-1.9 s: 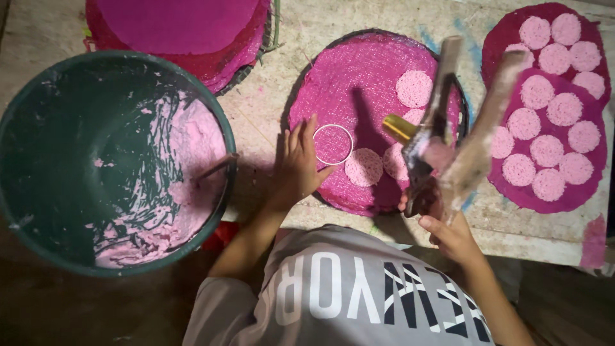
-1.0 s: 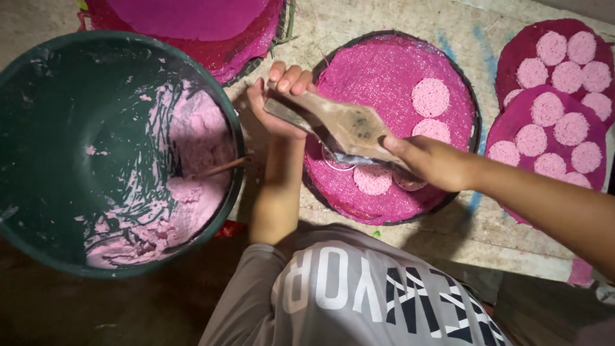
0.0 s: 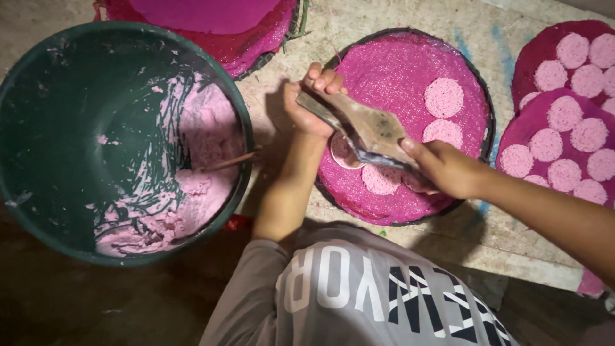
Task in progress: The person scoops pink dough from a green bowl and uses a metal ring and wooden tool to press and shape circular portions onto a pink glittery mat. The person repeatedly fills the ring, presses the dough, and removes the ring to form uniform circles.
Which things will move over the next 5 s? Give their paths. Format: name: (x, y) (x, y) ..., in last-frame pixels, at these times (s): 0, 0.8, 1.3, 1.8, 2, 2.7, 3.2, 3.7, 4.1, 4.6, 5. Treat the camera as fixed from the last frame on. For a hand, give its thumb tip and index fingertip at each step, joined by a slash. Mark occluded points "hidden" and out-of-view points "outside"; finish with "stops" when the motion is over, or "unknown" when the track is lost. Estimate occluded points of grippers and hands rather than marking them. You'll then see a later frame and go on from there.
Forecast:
wooden dough press with brass nozzle: (370, 135) (417, 132) (499, 148) (409, 134) (388, 105) (368, 82) (373, 97) (354, 218) outside (58, 315) outside
thin white ring mold: (350, 149) (350, 149) (356, 110) (346, 107) stops
spatula with brown handle: (227, 163) (227, 163) (227, 163) (227, 163) (227, 163) (227, 163) (227, 163) (227, 163) (227, 163) (207, 176) (192, 186)
left hand: (294, 79)/(310, 78) (340, 135)/(344, 102) (357, 141)/(353, 77) (340, 69)/(373, 51) (295, 34)/(323, 47) (290, 31)/(300, 45) (300, 43)/(310, 56) (395, 236)/(401, 196) outside/(294, 325) (75, 321)/(91, 283) (4, 263)/outside
right hand: (406, 141)/(415, 178) (456, 174)/(427, 180) (531, 199)/(466, 176) (453, 149)/(425, 178) (424, 111)/(424, 153) (398, 92)/(411, 109) (408, 98)/(414, 120) (437, 266)/(465, 190) outside (184, 210)/(170, 206) (202, 185)/(201, 170)

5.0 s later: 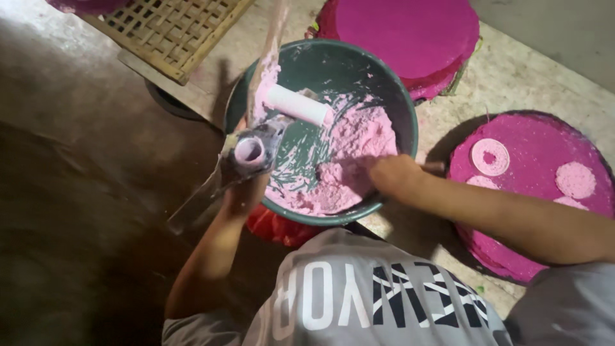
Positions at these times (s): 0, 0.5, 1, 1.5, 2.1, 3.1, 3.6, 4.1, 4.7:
wooden dough press with brass nozzle: (258, 135) (317, 155) (302, 154) (285, 148) (275, 117) (336, 133) (507, 237) (557, 240) (558, 156)
spatula with brown handle: (370, 168) (364, 152) (358, 168) (348, 160) (322, 127) (367, 157) (385, 168) stops
left hand: (288, 152)/(271, 122) (313, 168)/(308, 129) (305, 160)/(298, 135) (291, 151)/(281, 125) (281, 122)/(262, 102) (331, 165)/(342, 154) (483, 249)/(499, 225) (571, 271)/(594, 246) (504, 82)/(520, 83)
right hand: (376, 171)/(375, 161) (369, 169)/(367, 161) (385, 185)/(360, 155) (389, 174)/(366, 153) (350, 153)/(334, 125) (391, 165)/(389, 124) outside outside/(610, 220) (602, 176)/(558, 207)

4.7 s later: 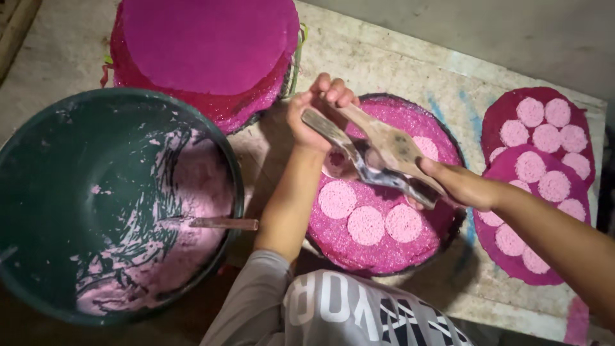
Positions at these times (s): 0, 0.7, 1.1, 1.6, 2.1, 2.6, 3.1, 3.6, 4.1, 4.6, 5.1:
wooden dough press with brass nozzle: (382, 156) (352, 149) (466, 173) (572, 257) (525, 241) (433, 201) (409, 185) (402, 170) (412, 168) (405, 172) (546, 237)
thin white ring mold: (336, 161) (336, 161) (342, 155) (389, 173) (396, 189) (396, 197) stops
left hand: (306, 97)/(322, 93) (278, 80)/(300, 79) (355, 168)/(335, 127) (393, 194)/(389, 149) (394, 210)/(398, 197) (361, 130)/(379, 135) (343, 129)/(351, 133) (346, 111)/(351, 118) (354, 111)/(361, 118) (358, 117)/(371, 110) (398, 217)/(401, 166)
right hand: (423, 162)/(405, 193) (385, 161)/(374, 185) (494, 237)/(434, 189) (569, 323)/(501, 255) (547, 307)/(485, 252) (468, 209)/(457, 248) (439, 198)/(451, 238) (429, 191)/(430, 213) (440, 185)/(445, 211) (435, 198)/(427, 203) (556, 292)/(505, 255)

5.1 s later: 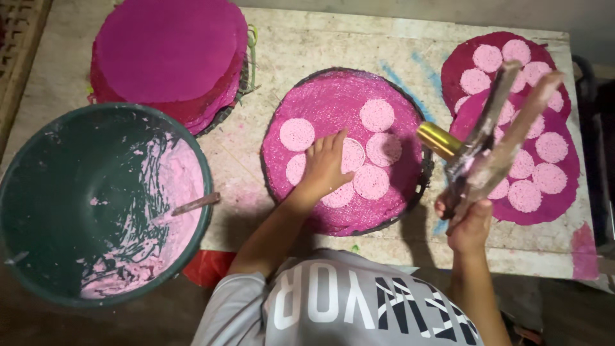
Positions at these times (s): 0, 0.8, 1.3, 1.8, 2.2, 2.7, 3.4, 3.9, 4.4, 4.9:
wooden dough press with brass nozzle: (480, 159) (372, 229) outside (70, 329) (108, 262) (34, 284) (8, 328) (13, 322) outside (83, 258)
thin white ring mold: (347, 156) (326, 116) stops
spatula with brown handle: (190, 206) (190, 206) (190, 206) (190, 206) (190, 206) (190, 206) (128, 185) (157, 233) (54, 270) (51, 300)
left hand: (354, 175)/(343, 125) (385, 232)/(394, 204) outside (103, 338)/(121, 320) (119, 299)/(127, 291) (66, 313)/(66, 303) (67, 308)/(38, 299) (73, 305)/(30, 294) (20, 299)/outside (86, 273)/(78, 254)
right hand: (493, 207)/(452, 187) (419, 259)/(428, 226) outside (161, 261)/(146, 248) (68, 293)/(7, 317) (128, 258)/(88, 246) (149, 188)/(155, 179) (167, 233)/(158, 215) (83, 266)/(86, 251) (93, 299)/(55, 287)

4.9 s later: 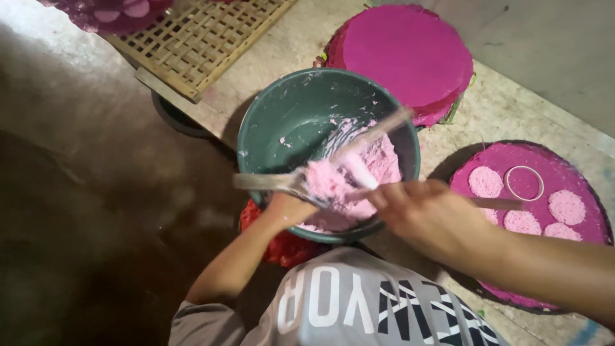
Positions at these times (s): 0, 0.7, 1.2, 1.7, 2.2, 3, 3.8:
wooden dough press with brass nozzle: (322, 176) (312, 168) (306, 170) (322, 166) (292, 138) (254, 97) (553, 323)
spatula with brown handle: (375, 194) (365, 187) (364, 188) (357, 182) (333, 154) (337, 185) (360, 189)
left hand: (320, 189)/(317, 171) (322, 182)/(325, 168) (309, 184)/(303, 145) (324, 176)/(322, 134) (315, 151)/(296, 117) (277, 118)/(256, 105) (492, 310)/(505, 291)
right hand: (402, 213)/(377, 188) (392, 203)/(380, 185) (391, 208)/(375, 190) (375, 196)/(361, 178) (356, 168)/(351, 173) (370, 203)/(360, 181) outside

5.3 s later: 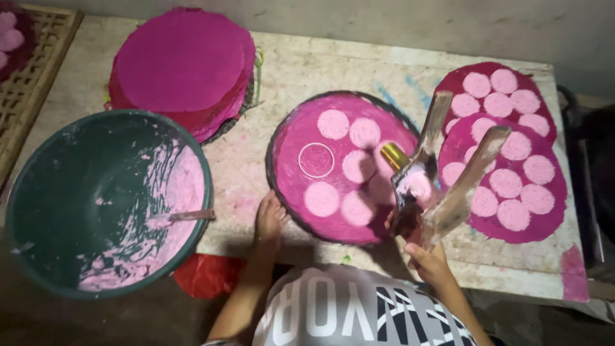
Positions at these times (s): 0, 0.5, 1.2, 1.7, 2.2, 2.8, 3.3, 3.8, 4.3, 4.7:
wooden dough press with brass nozzle: (428, 187) (430, 197) (435, 192) (424, 195) (337, 215) (338, 178) (335, 168) (309, 173) (319, 171) (304, 168)
thin white ring mold: (316, 160) (316, 160) (316, 160) (321, 189) (322, 197) stops
left hand: (276, 190)/(275, 180) (304, 231)/(310, 225) (298, 205)/(289, 190) (308, 186)/(303, 180) (262, 157)/(299, 132) (257, 149)/(261, 125) (251, 143)/(253, 120) (245, 139)/(247, 135) (252, 139)/(265, 132) (240, 128)/(254, 125)
right hand: (408, 246)/(403, 208) (406, 256)/(402, 217) (410, 248)/(407, 209) (416, 256)/(407, 223) (387, 217)/(359, 247) (379, 180)/(383, 210) (384, 168)/(384, 194) (343, 178)/(352, 210) (345, 176)/(362, 209) (331, 179)/(333, 194)

